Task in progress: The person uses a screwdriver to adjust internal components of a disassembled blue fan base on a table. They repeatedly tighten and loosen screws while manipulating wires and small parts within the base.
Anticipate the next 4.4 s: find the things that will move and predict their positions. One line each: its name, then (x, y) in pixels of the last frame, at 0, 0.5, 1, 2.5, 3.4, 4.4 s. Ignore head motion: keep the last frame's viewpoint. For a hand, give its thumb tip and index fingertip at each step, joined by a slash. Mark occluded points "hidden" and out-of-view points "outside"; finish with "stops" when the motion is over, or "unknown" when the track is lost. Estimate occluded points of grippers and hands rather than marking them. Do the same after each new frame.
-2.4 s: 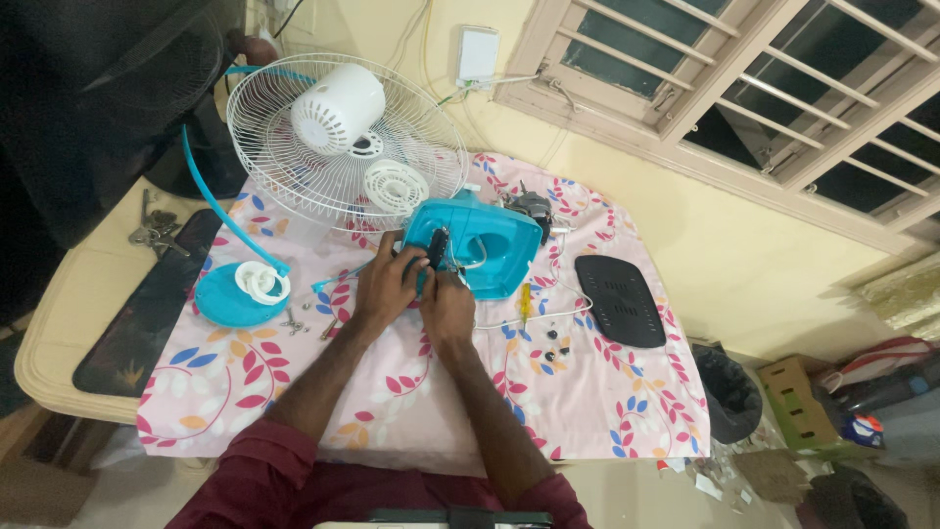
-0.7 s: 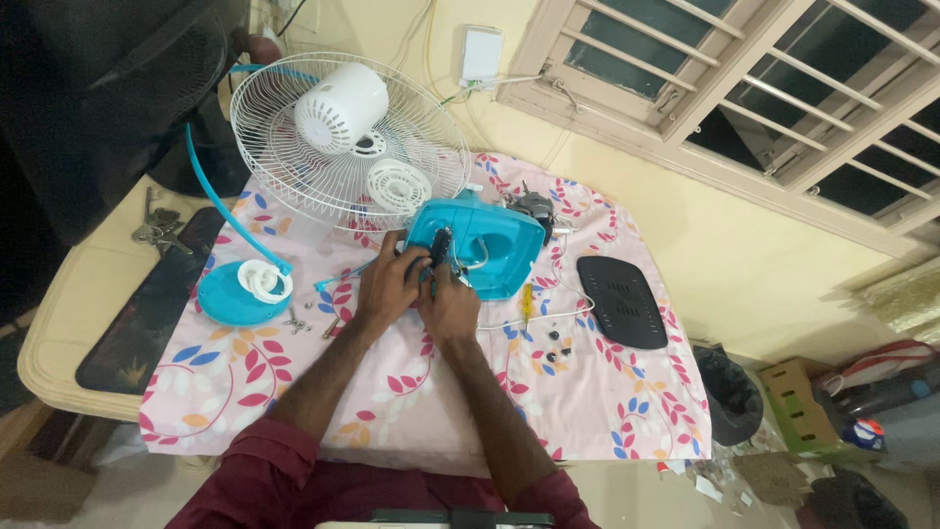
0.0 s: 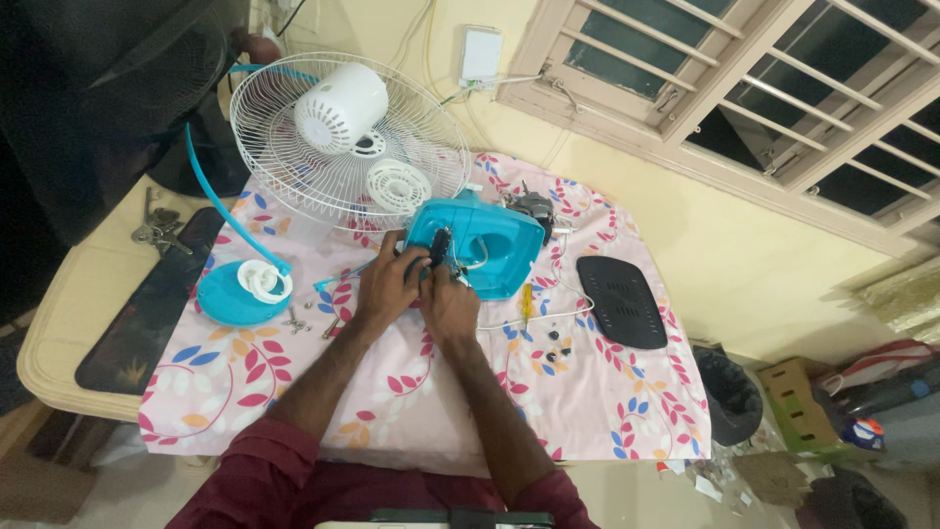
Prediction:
yellow-handled screwdriver: (527, 307) (527, 307) (527, 307) (444, 294) (447, 307) (445, 304)
right hand: (427, 275)/(435, 282) (428, 273)/(435, 284) (425, 273)/(433, 287) (446, 303)/(461, 301) (446, 311)/(453, 305) (445, 308)/(448, 308)

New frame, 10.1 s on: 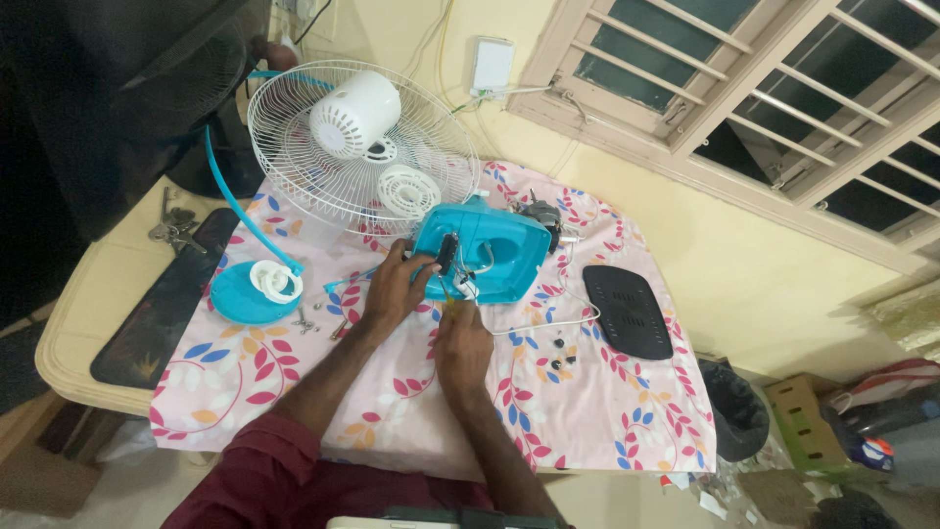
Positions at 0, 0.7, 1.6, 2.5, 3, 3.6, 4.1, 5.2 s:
yellow-handled screwdriver: (449, 301) (453, 307) (452, 308) (452, 304) (449, 307) (449, 307) (449, 302) (462, 283)
right hand: (446, 309)/(455, 312) (450, 308)/(465, 303) (444, 312)/(462, 309) (452, 303)/(465, 307) (445, 311)/(458, 316) (442, 312)/(455, 314) (448, 304)/(451, 318) (468, 291)/(461, 293)

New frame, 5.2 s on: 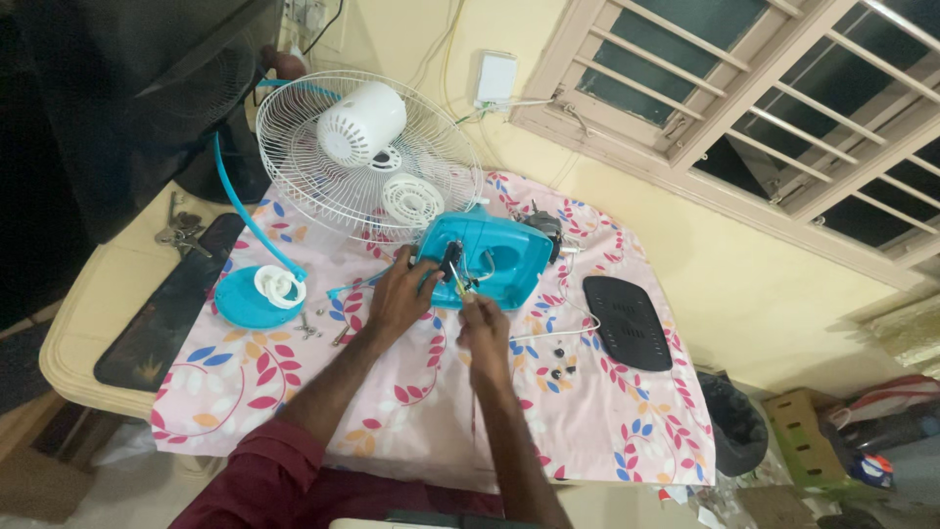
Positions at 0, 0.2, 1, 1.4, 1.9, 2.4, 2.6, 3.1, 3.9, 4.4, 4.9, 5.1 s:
yellow-handled screwdriver: (464, 291) (488, 286) (474, 280) (468, 272) (465, 269) (469, 277) (469, 275) (473, 274) (473, 274) stops
right hand: (470, 299)/(463, 301) (476, 277)/(482, 275) (469, 276)/(479, 273) (464, 268)/(476, 269) (463, 270)/(470, 274) (462, 274)/(475, 275) (467, 271)/(473, 273) (471, 275)/(484, 274) (467, 276)/(485, 271) (468, 264)/(477, 283) (468, 273)/(482, 272) (469, 274)/(475, 282)

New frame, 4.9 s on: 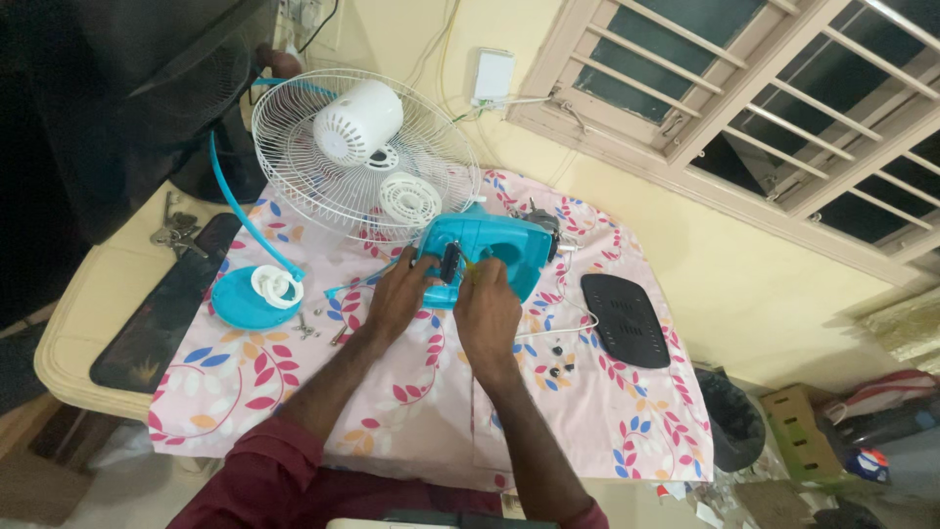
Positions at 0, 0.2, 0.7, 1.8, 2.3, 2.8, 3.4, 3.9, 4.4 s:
left hand: (436, 281)/(437, 262) (437, 282)/(437, 265) (437, 281)/(436, 266) (435, 280)/(436, 267) (438, 283)/(440, 258) (431, 279)/(438, 255) (434, 280)/(441, 254) (439, 280)/(446, 243) (437, 281)/(446, 243)
right hand: (467, 270)/(481, 270) (468, 271)/(474, 279) (469, 271)/(481, 273) (471, 279)/(484, 280) (466, 272)/(473, 280) (470, 262)/(468, 284) (469, 272)/(467, 281) (465, 270)/(470, 278) (473, 262)/(460, 282)

